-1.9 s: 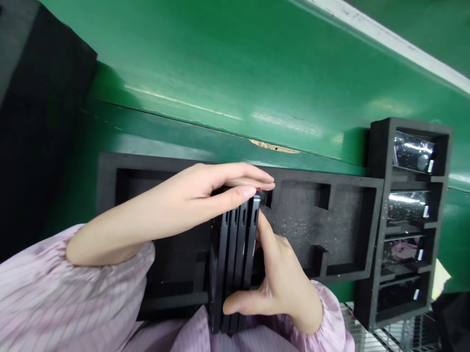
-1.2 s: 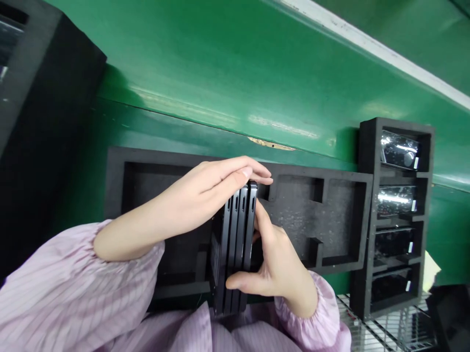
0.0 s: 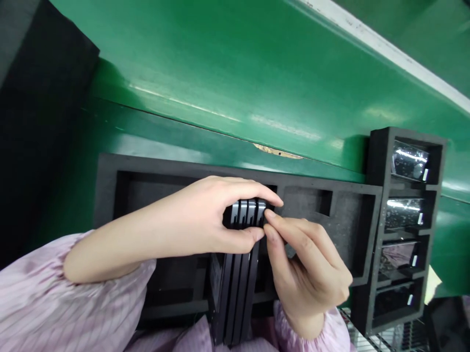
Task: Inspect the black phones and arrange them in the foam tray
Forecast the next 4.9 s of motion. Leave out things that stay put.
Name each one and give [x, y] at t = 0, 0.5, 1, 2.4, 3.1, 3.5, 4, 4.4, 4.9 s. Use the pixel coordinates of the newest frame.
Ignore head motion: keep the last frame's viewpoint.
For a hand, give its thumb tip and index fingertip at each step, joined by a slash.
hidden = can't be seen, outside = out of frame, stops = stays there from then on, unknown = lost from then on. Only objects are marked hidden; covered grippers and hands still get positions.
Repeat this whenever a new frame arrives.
stack of black phones: [237, 272] [235, 267] [231, 273] [231, 269] [233, 271] [230, 277] [229, 280] [228, 279] [226, 275]
left hand: [257, 221]/[281, 205] [250, 221]/[282, 204] [249, 227]/[276, 156] [248, 233]/[286, 177] [256, 203]/[280, 172] [270, 195]/[279, 172] [271, 197]/[282, 186] [265, 199]/[283, 187] [263, 199]/[281, 182]
right hand: [269, 222]/[257, 217] [268, 224]/[255, 216] [246, 218]/[246, 198] [247, 210]/[251, 195] [251, 204]/[250, 194] [237, 232]/[253, 200] [225, 276]/[242, 196] [223, 241]/[244, 195] [222, 250]/[237, 187]

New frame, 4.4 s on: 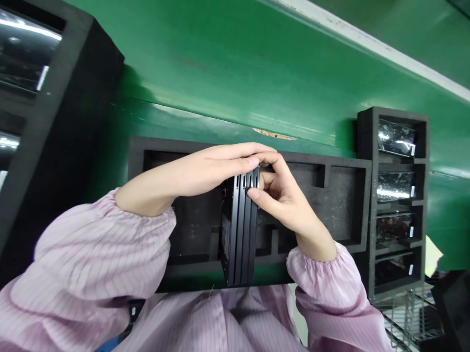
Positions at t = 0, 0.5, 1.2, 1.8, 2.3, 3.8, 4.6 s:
stack of black phones: [240, 226] [238, 225] [238, 219] [237, 217] [238, 213] [237, 219] [238, 219]
left hand: [265, 161]/[280, 157] [263, 161]/[278, 153] [261, 163]/[274, 161] [264, 163]/[270, 163] [264, 165]/[271, 168] [267, 165]/[275, 167] [262, 167]/[274, 166]
right hand: [235, 188]/[248, 163] [234, 201]/[242, 158] [231, 202]/[251, 151] [235, 252]/[254, 188] [227, 268]/[244, 211] [234, 276]/[256, 226] [233, 270]/[254, 218]

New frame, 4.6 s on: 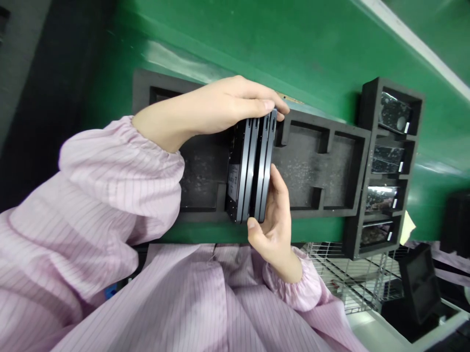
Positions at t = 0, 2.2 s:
stack of black phones: [251, 166] [271, 185]
left hand: [281, 107]/[288, 117] [228, 186]/[287, 161]
right hand: [244, 214]/[267, 164] [268, 159]/[265, 140]

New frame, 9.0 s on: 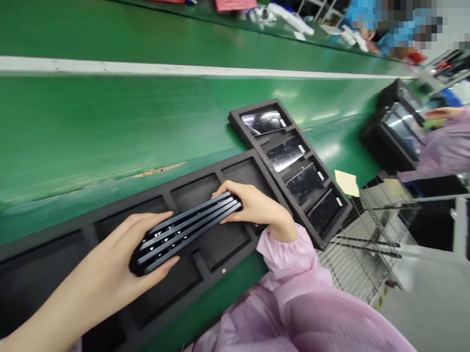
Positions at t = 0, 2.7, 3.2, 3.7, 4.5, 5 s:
right hand: [215, 222]/[216, 200] [214, 213]/[206, 195] [207, 199]/[210, 200] [216, 189]/[208, 200] [207, 189]/[201, 197] [209, 188]/[201, 198]

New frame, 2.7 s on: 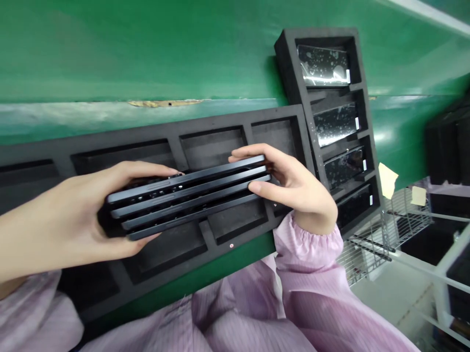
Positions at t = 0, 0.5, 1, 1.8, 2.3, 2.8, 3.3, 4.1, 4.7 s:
stack of black phones: [189, 198] [195, 200] [197, 201] [197, 195] stops
right hand: [241, 186]/[231, 157] [234, 162]/[236, 165] [251, 152]/[233, 164] [238, 147]/[225, 157] [241, 147]/[225, 159] [239, 146]/[224, 159] [237, 147]/[224, 159] [238, 146]/[225, 157] [229, 159]/[230, 151]

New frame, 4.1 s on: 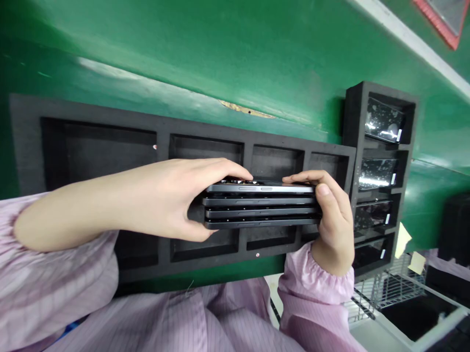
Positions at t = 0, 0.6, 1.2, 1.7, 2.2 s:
right hand: [315, 177]/[291, 179] [306, 186]/[302, 177] [312, 186]/[298, 182] [281, 185]/[281, 159] [145, 232]/[181, 155]

